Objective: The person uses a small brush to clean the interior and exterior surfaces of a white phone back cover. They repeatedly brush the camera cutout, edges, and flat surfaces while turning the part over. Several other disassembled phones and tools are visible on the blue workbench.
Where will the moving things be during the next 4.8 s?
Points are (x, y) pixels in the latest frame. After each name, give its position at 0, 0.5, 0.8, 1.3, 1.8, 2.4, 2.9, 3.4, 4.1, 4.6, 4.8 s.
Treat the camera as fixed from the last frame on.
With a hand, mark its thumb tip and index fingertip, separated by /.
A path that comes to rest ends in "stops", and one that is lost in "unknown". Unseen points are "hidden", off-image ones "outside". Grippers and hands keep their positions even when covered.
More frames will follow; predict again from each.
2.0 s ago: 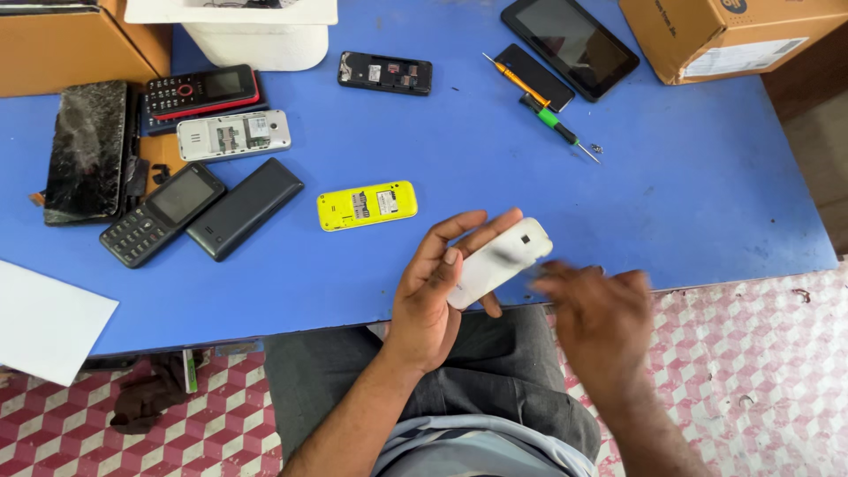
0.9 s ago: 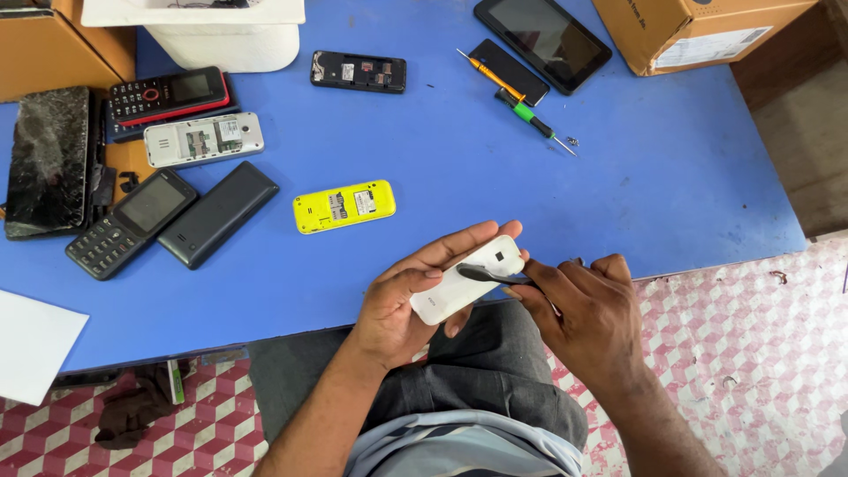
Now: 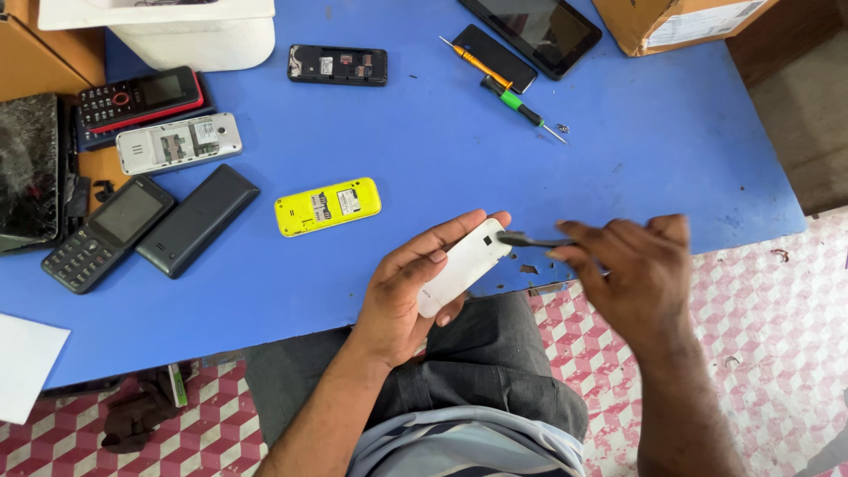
small black and grey brush: (567, 244) (556, 254) (557, 246) (565, 237) (562, 239) (574, 237) (571, 242) (572, 247) (540, 278) (525, 276) (518, 285)
left hand: (443, 250)/(481, 214) (443, 254)/(480, 217) (446, 256)/(485, 228) (452, 256)/(492, 233) (452, 260)/(491, 235) (453, 260)/(494, 236) (453, 261)/(494, 237) (452, 261)/(493, 237) (446, 259)/(479, 210) (432, 246)/(468, 215) (425, 245)/(470, 206)
right hand: (547, 250)/(558, 230) (548, 254)/(553, 237) (547, 246)/(546, 232) (552, 234)/(543, 219) (553, 236)/(544, 226) (566, 233)/(559, 224) (566, 234)/(553, 230) (561, 238)/(545, 235) (546, 285)/(542, 247) (536, 301)/(511, 264) (524, 308)/(504, 274)

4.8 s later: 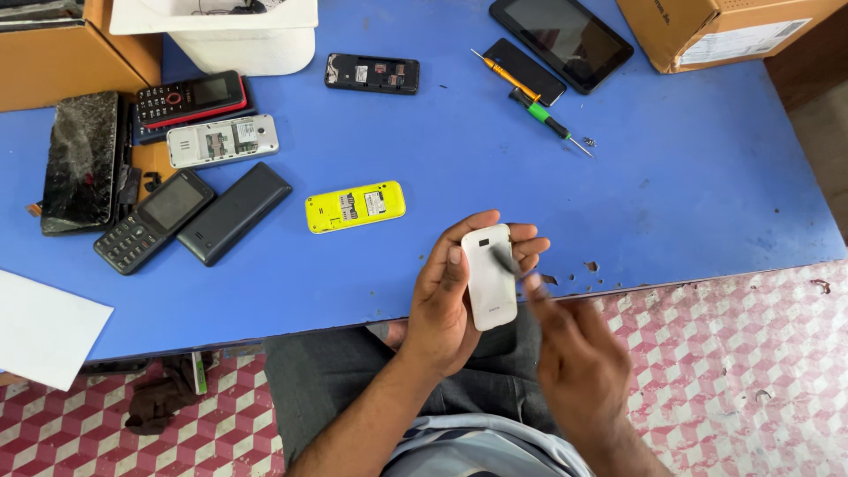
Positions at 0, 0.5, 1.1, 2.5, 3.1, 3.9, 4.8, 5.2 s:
white phone back cover: (490, 277) (497, 277) (496, 275) (489, 260) (509, 244) (511, 280) (516, 307) (523, 298)
small black and grey brush: (541, 297) (536, 283) (530, 291) (528, 292) (506, 303) (531, 309) (537, 355) (549, 347)
left hand: (451, 251)/(495, 216) (459, 247)/(504, 223) (458, 244)/(500, 215) (447, 247)/(479, 200) (456, 274)/(467, 216) (457, 296)/(475, 237) (456, 329)/(468, 275) (456, 333)/(466, 279)
right hand: (546, 320)/(527, 284) (548, 307)/(522, 267) (550, 314)/(521, 274) (531, 321)/(528, 278) (512, 334)/(505, 296) (545, 339)/(518, 300) (537, 369)/(527, 343) (551, 364)/(541, 338)

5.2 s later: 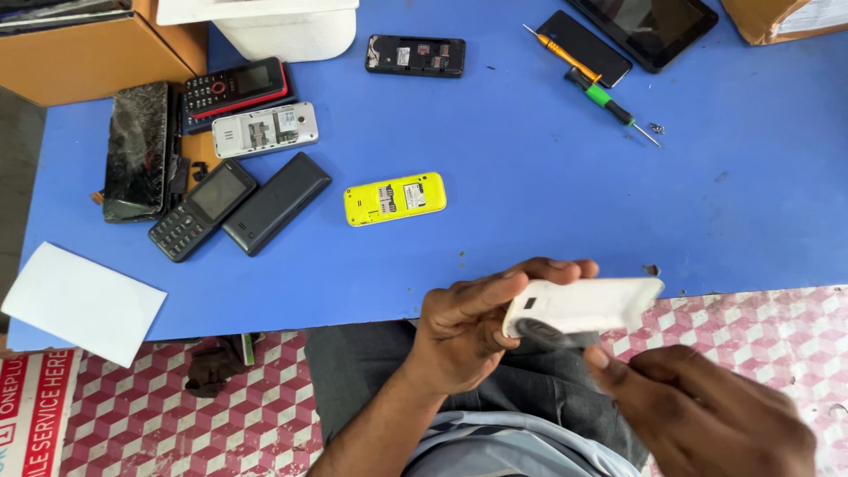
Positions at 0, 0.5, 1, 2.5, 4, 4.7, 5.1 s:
white phone back cover: (583, 306) (578, 305) (579, 309) (568, 301) (565, 296) (487, 273) (470, 264)
small black and grey brush: (610, 356) (600, 349) (601, 350) (625, 306) (642, 328) (568, 346) (570, 324)
left hand: (505, 339)/(518, 283) (503, 328)/(522, 262) (507, 323)/(532, 262) (509, 297)/(537, 240) (522, 285)/(544, 235) (437, 250)/(483, 211) (416, 255)/(461, 203)
right hand: (611, 375)/(600, 346) (596, 351)/(601, 338) (600, 348)/(611, 339) (622, 320)/(611, 313) (676, 348)/(635, 324) (591, 368)/(555, 337) (589, 350)/(565, 323)

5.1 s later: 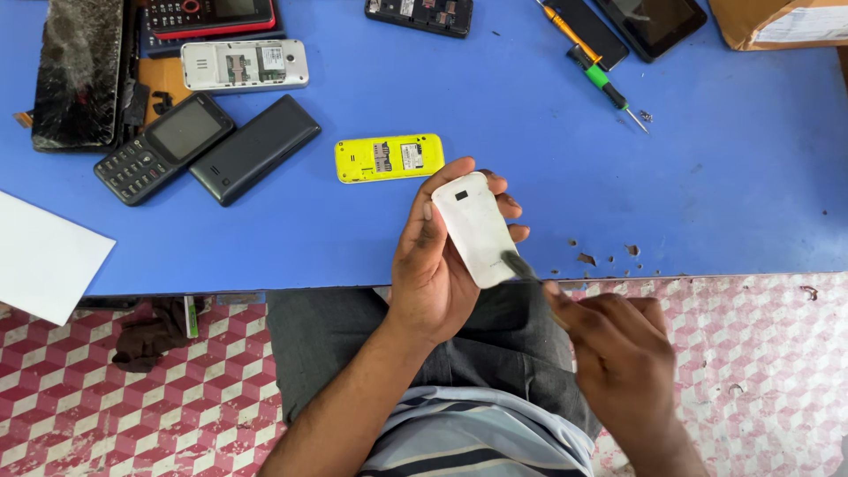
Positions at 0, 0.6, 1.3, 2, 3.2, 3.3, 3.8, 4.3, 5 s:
white phone back cover: (476, 229) (474, 230) (483, 278) (487, 282) (553, 284) (551, 287) (582, 216) (559, 142) (595, 192)
small black and grey brush: (556, 298) (533, 345) (539, 302) (545, 306) (603, 281) (590, 288) (657, 242) (589, 200) (644, 226)
left hand: (424, 214)/(469, 166) (422, 204)/(465, 172) (469, 216)/(523, 207) (483, 218)/(525, 223) (543, 236)/(567, 237) (560, 225)/(583, 227) (590, 143)/(599, 147) (537, 94)/(561, 129) (570, 196)/(595, 168)
right hand: (571, 323)/(554, 296) (564, 362)/(527, 334) (550, 312)/(532, 286) (537, 323)/(529, 308) (554, 310)/(553, 260) (551, 318)/(539, 271) (605, 237)/(594, 237) (600, 154)/(598, 131) (634, 238)/(643, 191)

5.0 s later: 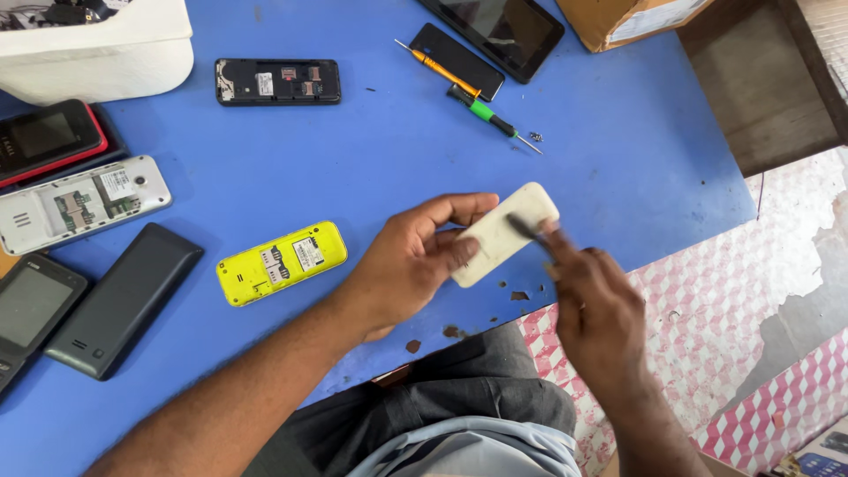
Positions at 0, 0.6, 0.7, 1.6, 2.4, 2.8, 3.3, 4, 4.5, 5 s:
white phone back cover: (504, 235) (504, 270) (502, 281) (500, 270) (493, 267) (495, 258) (492, 272) (445, 274) (431, 272) (411, 258)
small black and grey brush: (559, 254) (570, 255) (553, 265) (528, 295) (547, 275) (544, 281) (519, 299) (480, 338) (481, 337) (449, 328)
left hand: (480, 246)/(497, 205) (492, 298)/(522, 232) (491, 304)/(526, 236) (482, 297)/(511, 234) (482, 275)/(506, 226) (482, 263)/(505, 220) (491, 244)/(473, 255) (439, 201)/(483, 217) (413, 184)/(468, 210) (381, 173)/(456, 203)
right hand: (552, 265)/(549, 221) (560, 277)/(562, 235) (563, 284)/(552, 240) (553, 289)/(508, 262) (552, 300)/(525, 268) (552, 300)/(524, 272) (528, 309)/(496, 293) (504, 331)/(460, 319) (500, 329)/(458, 332) (478, 328)/(432, 307)

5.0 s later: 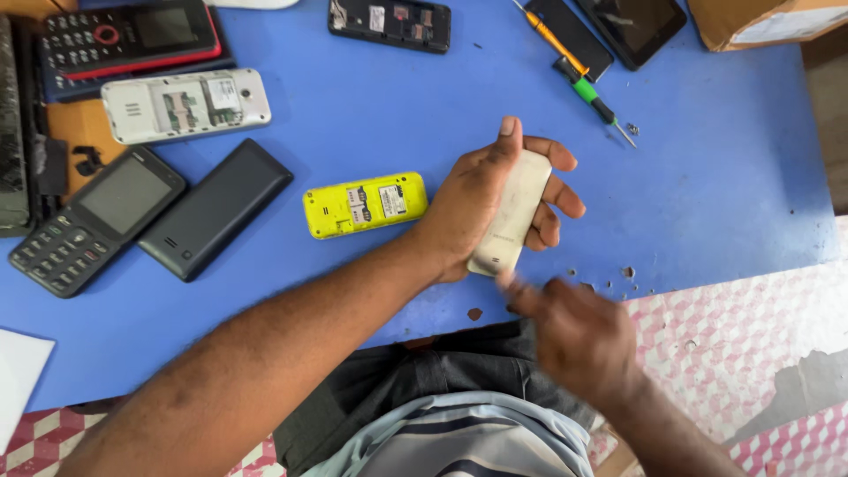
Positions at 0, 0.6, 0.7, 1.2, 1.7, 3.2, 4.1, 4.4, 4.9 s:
white phone back cover: (511, 213) (518, 191) (516, 190) (516, 187) (522, 194) (531, 214) stops
small black and grey brush: (526, 293) (552, 261) (543, 266) (535, 275) (535, 266) (599, 207) (558, 290) (583, 281) (560, 296)
left hand: (509, 117)/(568, 166) (494, 116)/(541, 129) (495, 113)/(541, 127) (480, 101)/(543, 126) (486, 105)/(554, 134) (525, 120)/(607, 148) (515, 110)/(584, 132) (511, 111)/(583, 132) (516, 117)/(579, 138)
right hand: (552, 299)/(517, 268) (564, 299)/(537, 247) (568, 296)/(543, 238) (565, 301)/(545, 249) (554, 286)/(527, 236) (584, 252)/(570, 226) (566, 311)/(552, 272) (574, 305)/(565, 273) (572, 319)/(554, 275)

